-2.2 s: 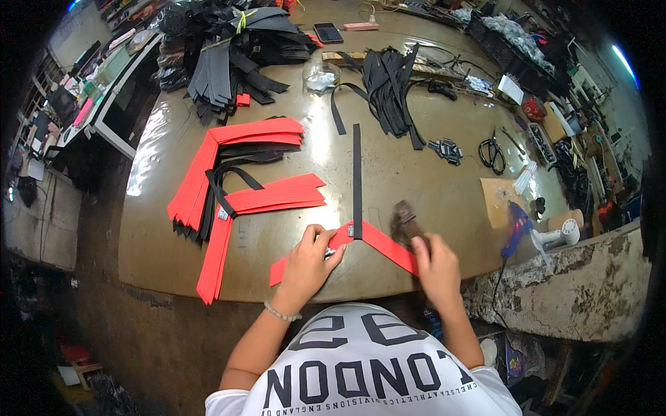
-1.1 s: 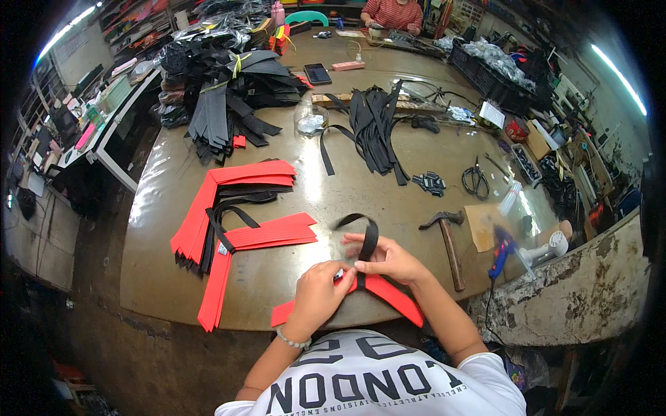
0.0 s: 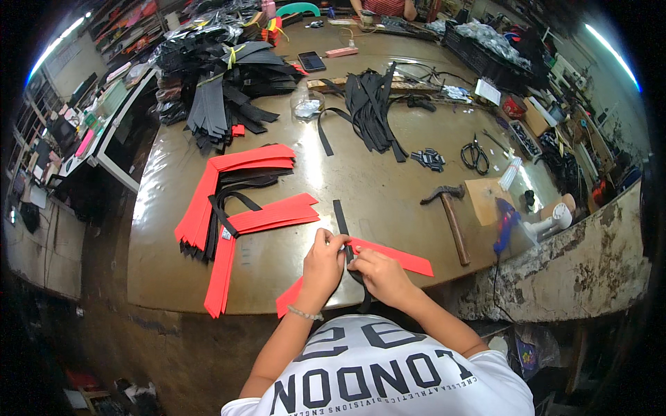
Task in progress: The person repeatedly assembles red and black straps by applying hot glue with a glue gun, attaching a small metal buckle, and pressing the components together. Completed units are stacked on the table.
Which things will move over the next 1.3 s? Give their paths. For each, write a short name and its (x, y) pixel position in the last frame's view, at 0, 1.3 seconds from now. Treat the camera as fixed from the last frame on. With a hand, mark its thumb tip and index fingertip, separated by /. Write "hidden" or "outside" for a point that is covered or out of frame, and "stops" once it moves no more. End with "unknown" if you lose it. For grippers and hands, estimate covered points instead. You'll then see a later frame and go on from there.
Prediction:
blue hot glue gun: (507, 219) (385, 223)
right hand: (356, 273)/(358, 270) (381, 235)/(393, 215)

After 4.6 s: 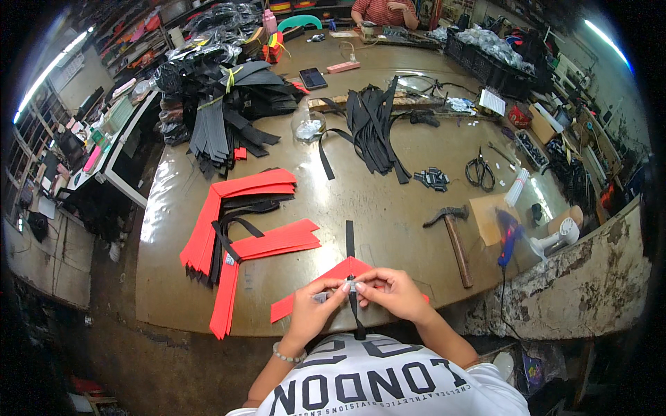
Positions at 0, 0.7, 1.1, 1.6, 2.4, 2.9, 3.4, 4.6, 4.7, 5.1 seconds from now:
claw hammer with wooden handle: (455, 240) (455, 240) (455, 240) (455, 240) (455, 240) (455, 240) (455, 240) (459, 217) (437, 226) (367, 273)
bunch of small white labels: (322, 297) (323, 294) (322, 296) (334, 274) (328, 287) (333, 272) (340, 274) (315, 286) stops
small white printed label: (353, 286) (353, 282) (356, 282) (355, 268) (353, 268) (355, 263) (360, 267) (360, 267) (360, 267) hidden
left hand: (346, 288)/(346, 285) (350, 286)/(349, 286) (350, 288)/(348, 287) (350, 269)/(342, 271) (342, 288)/(338, 278) (347, 272)/(340, 266) (353, 272)/(345, 264) (325, 278)/(324, 272) stops
right hand: (358, 286)/(352, 283) (362, 282)/(356, 277) (363, 284)/(359, 277) (358, 271)/(367, 275) (357, 269)/(368, 273) (359, 271)/(369, 271) (358, 241)/(350, 236) (454, 224)/(464, 230) (430, 234)/(436, 241) (374, 276)/(388, 276)

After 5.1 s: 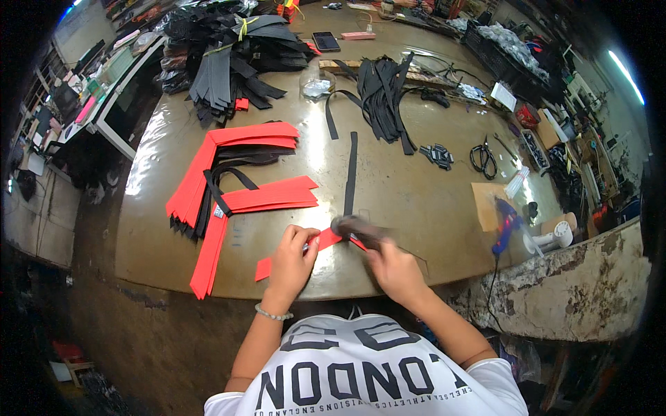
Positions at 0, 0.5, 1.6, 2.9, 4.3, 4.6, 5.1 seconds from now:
claw hammer with wooden handle: (366, 238) (455, 214) (451, 214) (456, 209) (447, 209) stops
red V-shaped strap with black strip attached: (342, 234) (345, 228) (222, 211) (225, 204) stops
black webbing strip: (330, 98) (330, 98) (330, 98) (334, 101) (348, 208) (346, 199) (351, 197)
left hand: (318, 241)/(315, 234) (347, 228)/(332, 222) (225, 227)/(204, 221) (329, 143)/(325, 140) (344, 285)/(345, 278) stops
right hand: (372, 244)/(385, 246) (450, 221)/(460, 220) (452, 220)/(462, 218) (442, 219)/(453, 210) (345, 133)/(353, 123) (340, 117)/(341, 121) (359, 101)/(361, 99)

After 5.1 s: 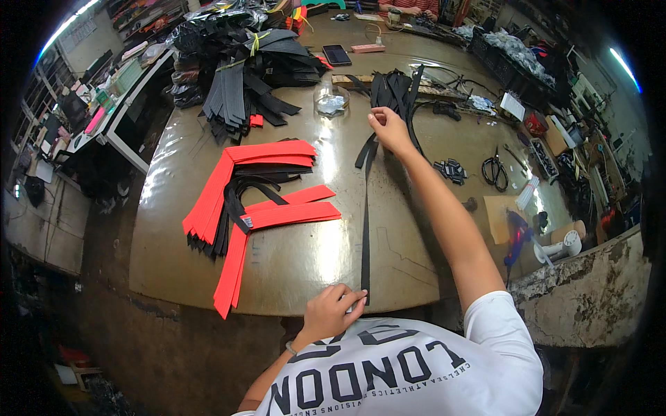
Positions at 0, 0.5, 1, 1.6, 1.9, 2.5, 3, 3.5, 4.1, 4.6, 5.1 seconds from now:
blue hot glue gun: (519, 233) (519, 233) (519, 233) (519, 233) (524, 226) (405, 237) (391, 231) (524, 230) stops
black webbing strip: (366, 213) (369, 221) (359, 224) (362, 226) (363, 229) (362, 226) (362, 228) (367, 226) stops
red V-shaped strap: hidden hidden hidden (232, 154) (232, 154) (232, 154) (232, 154) (227, 154) (263, 118) (363, 238) (363, 239)
bunch of small white labels: hidden hidden hidden hidden hidden hidden hidden hidden (223, 146) (335, 247) (337, 251)
left hand: (362, 300)/(363, 295) (362, 302)/(365, 294) (363, 302)/(362, 295) (367, 313)/(366, 302) (366, 314)/(366, 302) (367, 314)/(366, 303) (369, 316)/(366, 296) (230, 159)/(213, 153) (252, 135)/(244, 124) (355, 240)/(345, 235) (353, 246)/(346, 238)
right hand: (373, 117)/(374, 115) (367, 157)/(374, 156) (350, 158)/(354, 148) (469, 228)/(479, 228) (514, 225)/(522, 229) (404, 249)/(410, 221) (412, 240)/(408, 223) (523, 247)/(523, 264) (498, 213)/(506, 198) (372, 238)/(375, 228) (371, 243)/(373, 235)

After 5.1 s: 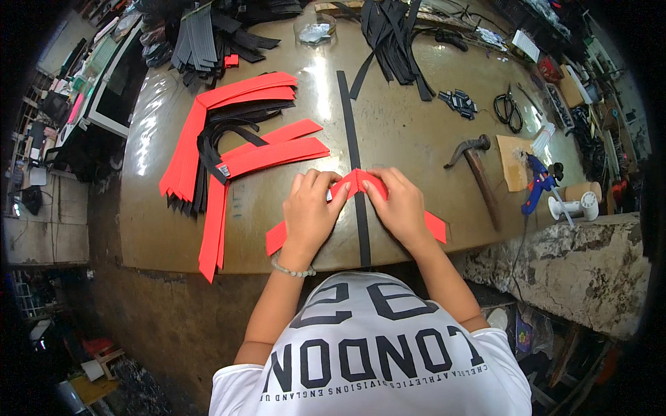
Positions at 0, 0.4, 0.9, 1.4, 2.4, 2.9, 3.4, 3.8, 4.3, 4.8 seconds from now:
blue hot glue gun: (540, 180) (540, 180) (539, 154) (400, 153) (540, 189) stops
black webbing strip: (354, 156) (354, 156) (354, 156) (354, 156) (354, 156) (354, 156) (354, 156) (354, 156) (363, 181) (365, 178)
red V-shaped strap: (357, 180) (358, 181) (357, 180) (358, 181) (357, 180) (357, 180) (364, 197) stops
bunch of small white labels: (329, 194) (331, 195) (333, 197) (334, 196) (328, 197) (318, 196) (332, 214) (332, 256) (348, 242) (341, 217)
small black logo tag: hidden hidden hidden hidden hidden (440, 95) (404, 200) (372, 208) (371, 203) (372, 200)
left hand: (347, 188)/(338, 179) (346, 193)/(354, 180) (346, 187)/(342, 179) (348, 186)/(344, 181) (339, 182)/(340, 170) (330, 182)/(333, 173) (344, 204)/(344, 199) (348, 243)/(347, 238) (360, 242)/(356, 233) (359, 214)/(353, 206)
right hand: (367, 183)/(370, 174) (411, 200)/(418, 192) (520, 156)/(534, 153) (396, 166)/(410, 137) (537, 195)/(542, 205) (439, 92)/(440, 85) (408, 195)/(407, 178) (374, 205)/(374, 196) stops

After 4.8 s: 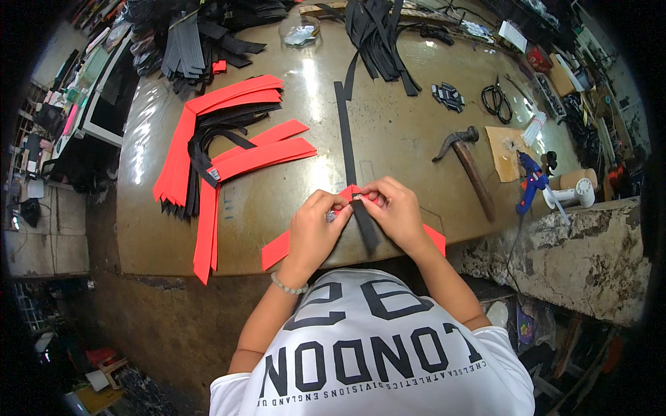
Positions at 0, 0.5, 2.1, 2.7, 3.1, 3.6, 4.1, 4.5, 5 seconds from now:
claw hammer with wooden handle: (469, 166) (469, 166) (465, 161) (402, 183) (469, 156) stops
black webbing strip: (351, 175) (348, 162) (342, 152) (342, 152) (344, 148) (356, 153) (351, 211) (355, 222) (369, 218)
red V-shaped strap: (353, 193) (352, 200) (352, 191) (352, 189) (364, 179) (362, 194) (353, 197) stops
small black logo tag: (358, 196) (358, 195) (358, 195) (358, 195) (366, 177) hidden hidden hidden hidden
left hand: (349, 211)/(343, 203) (353, 206)/(341, 193) (335, 210)/(332, 195) (338, 213)/(330, 200) (342, 204)/(337, 199) (355, 211)/(348, 198) (346, 198)/(338, 194) (346, 201)/(345, 189) (343, 203)/(349, 189)
right hand: (360, 200)/(364, 190) (350, 173)/(356, 166) (462, 163)/(472, 160) (404, 194)/(420, 193) (453, 164)/(449, 158) (359, 200)/(361, 203) (373, 206)/(344, 181) (363, 210)/(352, 193) (436, 242)/(438, 234)

